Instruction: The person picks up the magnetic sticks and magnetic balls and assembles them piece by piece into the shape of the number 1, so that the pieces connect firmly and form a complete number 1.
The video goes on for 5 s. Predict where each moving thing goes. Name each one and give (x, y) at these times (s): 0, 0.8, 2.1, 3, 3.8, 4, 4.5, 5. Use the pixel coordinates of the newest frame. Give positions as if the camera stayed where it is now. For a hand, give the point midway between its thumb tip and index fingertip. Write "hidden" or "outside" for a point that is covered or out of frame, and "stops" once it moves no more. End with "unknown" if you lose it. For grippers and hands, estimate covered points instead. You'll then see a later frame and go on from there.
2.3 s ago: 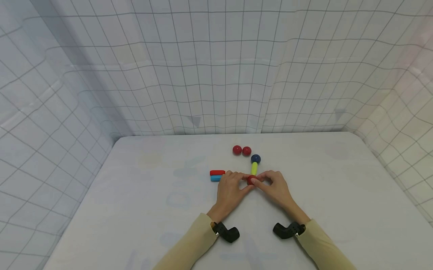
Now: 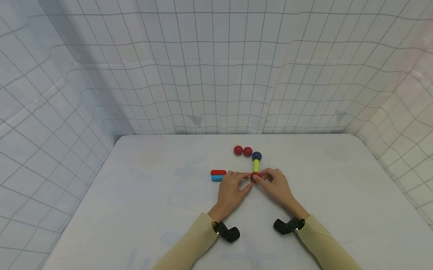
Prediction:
left hand: (245, 179) (242, 177) (226, 176) (216, 179) (217, 181) (217, 181) (216, 183) (219, 182)

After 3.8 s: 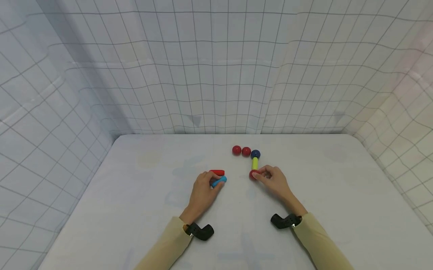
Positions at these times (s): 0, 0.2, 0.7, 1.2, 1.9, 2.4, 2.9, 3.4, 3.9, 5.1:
light blue magnetic stick: (219, 181) (219, 181) (219, 183) (222, 183) (232, 185) (240, 192) (248, 192) (251, 191) (253, 189) (254, 188)
left hand: (215, 181) (215, 181) (214, 183) (218, 182) (226, 187) (234, 190) (241, 189) (244, 189) (246, 188) (247, 186)

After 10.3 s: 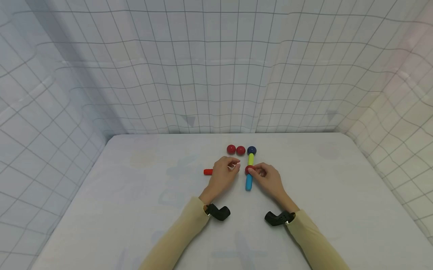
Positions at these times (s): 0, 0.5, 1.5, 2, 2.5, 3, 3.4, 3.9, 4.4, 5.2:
red magnetic ball: (231, 149) (231, 149) (231, 152) (229, 155) (231, 159) (233, 165) (234, 172) (235, 179) (237, 184) (239, 189)
left hand: (232, 164) (226, 151) (227, 150) (225, 153) (226, 158) (228, 165) (230, 172) (231, 179) (232, 183) (234, 188)

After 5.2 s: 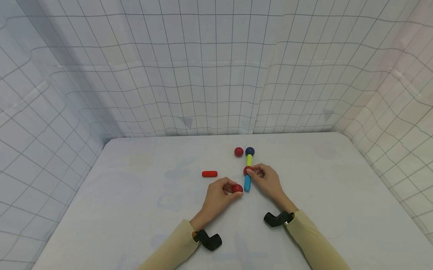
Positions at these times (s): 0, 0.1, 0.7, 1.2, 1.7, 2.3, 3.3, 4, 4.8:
red magnetic ball: (237, 190) (237, 190) (239, 192) (241, 193) (242, 194) (243, 195) (244, 194) stops
left hand: (232, 189) (232, 190) (234, 192) (235, 194) (236, 195) (237, 195) (238, 195) (240, 196) (242, 196)

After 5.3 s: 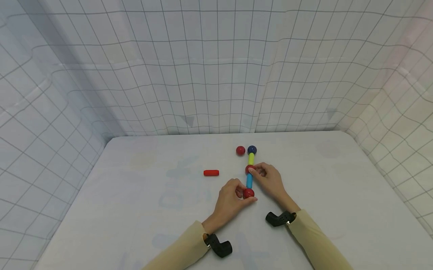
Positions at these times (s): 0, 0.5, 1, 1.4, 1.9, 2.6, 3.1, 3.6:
red magnetic ball: (250, 170) (250, 169) (250, 169) (250, 169) (250, 168) (250, 166) (249, 163) (249, 161)
light blue magnetic stick: (250, 181) (250, 181) (250, 181) (250, 181) (250, 180) (250, 176) (249, 173) (249, 171)
red magnetic ball: (249, 194) (248, 193) (249, 193) (249, 194) (249, 193) (249, 189) (248, 186) (248, 184)
left hand: (244, 194) (244, 194) (244, 193) (240, 186) (230, 179) (217, 170) (213, 170) (210, 171)
right hand: (245, 169) (244, 169) (244, 169) (244, 169) (244, 168) (244, 164) (244, 162) (243, 160)

